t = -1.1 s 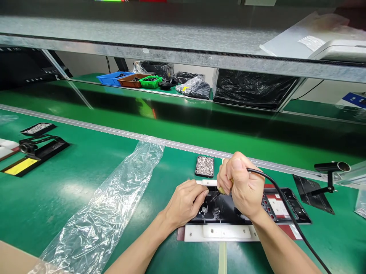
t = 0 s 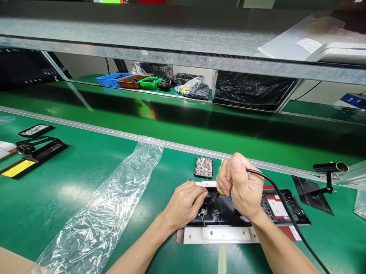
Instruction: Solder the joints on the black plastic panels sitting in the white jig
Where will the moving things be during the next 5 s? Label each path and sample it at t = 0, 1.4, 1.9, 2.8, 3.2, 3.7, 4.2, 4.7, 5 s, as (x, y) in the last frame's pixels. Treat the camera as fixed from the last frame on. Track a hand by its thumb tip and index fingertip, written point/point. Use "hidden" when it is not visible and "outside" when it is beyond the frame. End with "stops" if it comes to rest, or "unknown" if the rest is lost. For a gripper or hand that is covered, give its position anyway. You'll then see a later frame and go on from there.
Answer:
left hand: (204, 193)/(206, 197) (206, 193)/(207, 197) (206, 193)/(207, 197) (206, 193)/(207, 197) (211, 199)/(212, 196) (215, 200)/(216, 197) stops
right hand: (231, 160)/(231, 180) (234, 159)/(233, 180) (235, 159)/(234, 179) (234, 158)/(234, 177) (237, 158)/(236, 178) (242, 154)/(242, 177) (246, 154)/(244, 178) (247, 154)/(245, 179) (248, 155)/(246, 180)

